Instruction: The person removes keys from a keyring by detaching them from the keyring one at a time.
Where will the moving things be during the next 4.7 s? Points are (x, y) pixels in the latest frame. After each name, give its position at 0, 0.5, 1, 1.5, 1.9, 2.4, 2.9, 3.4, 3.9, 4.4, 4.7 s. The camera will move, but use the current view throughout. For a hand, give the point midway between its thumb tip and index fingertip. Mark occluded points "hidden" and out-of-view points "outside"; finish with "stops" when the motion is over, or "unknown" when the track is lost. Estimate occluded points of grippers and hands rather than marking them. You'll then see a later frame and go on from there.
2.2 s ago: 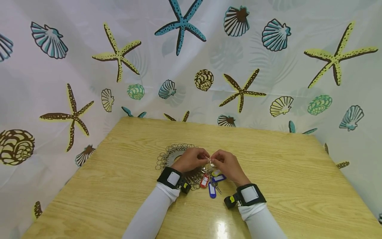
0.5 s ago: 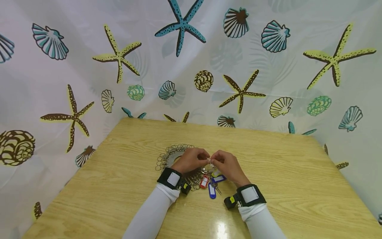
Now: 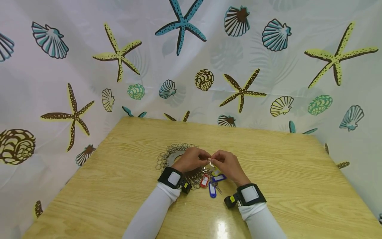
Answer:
key with yellow tag: (213, 165) (214, 165) (238, 165) (265, 172) (273, 173) stops
right hand: (211, 158) (213, 157) (234, 154) (260, 160) (273, 163) (273, 159) (231, 156) (213, 170) (213, 163) (211, 158) (210, 158)

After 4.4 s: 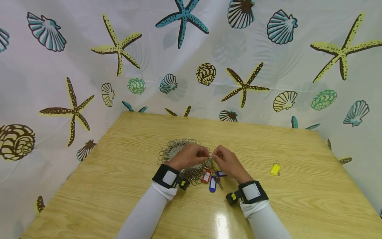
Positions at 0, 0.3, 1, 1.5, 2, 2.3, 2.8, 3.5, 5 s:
key with yellow tag: (215, 165) (215, 165) (210, 167) (210, 170) (209, 168) (211, 164) (213, 171) (216, 159) (218, 156)
right hand: (213, 154) (212, 154) (211, 154) (208, 157) (208, 154) (208, 153) (205, 155) (209, 159) (211, 155)

